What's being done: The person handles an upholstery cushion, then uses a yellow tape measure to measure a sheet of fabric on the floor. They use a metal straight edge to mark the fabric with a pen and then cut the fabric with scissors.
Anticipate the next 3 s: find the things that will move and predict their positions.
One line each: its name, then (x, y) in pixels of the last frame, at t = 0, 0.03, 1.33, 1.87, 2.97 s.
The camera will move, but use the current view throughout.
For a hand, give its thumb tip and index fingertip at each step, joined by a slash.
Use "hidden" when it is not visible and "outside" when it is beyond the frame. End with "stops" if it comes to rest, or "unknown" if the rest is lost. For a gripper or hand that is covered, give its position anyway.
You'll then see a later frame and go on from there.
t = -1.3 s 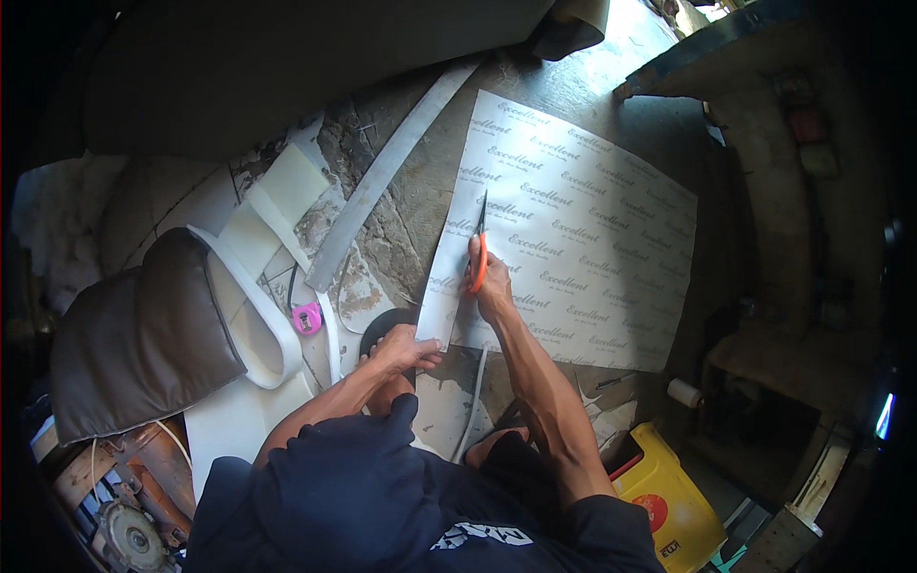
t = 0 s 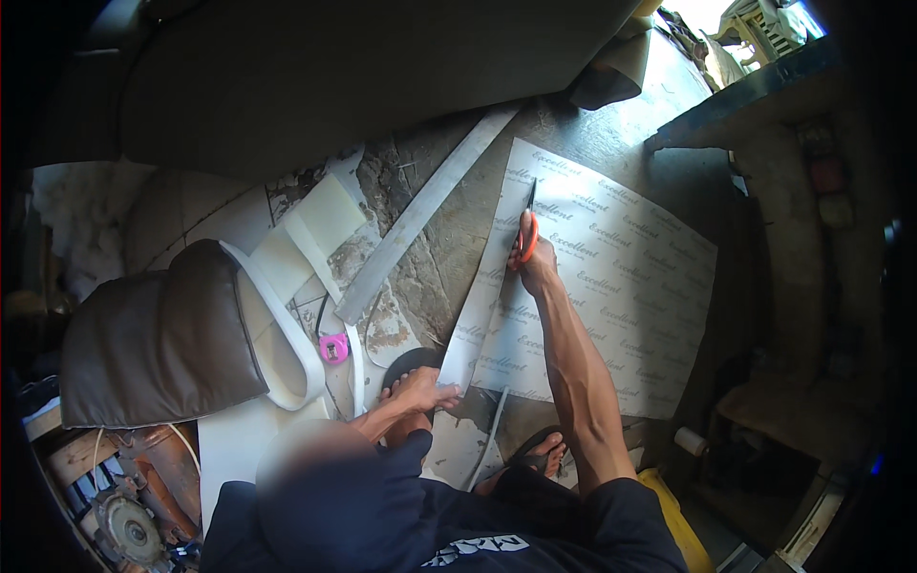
orange-handled scissors: (530, 222) (532, 216) (623, 389) (652, 441) hidden
large white printed sheet: (602, 279) (602, 279) (602, 279) (618, 313) hidden
narrow white printed strip: (480, 298) (480, 296) (395, 294) (401, 298) (401, 298)
left hand: (455, 387)/(450, 388) (457, 387)/(451, 389) (378, 341)/(368, 311) (496, 328)/(485, 326) unknown
right hand: (529, 209)/(519, 238) (535, 205)/(523, 233) (622, 403)/(629, 404) (620, 426)/(628, 426) unknown

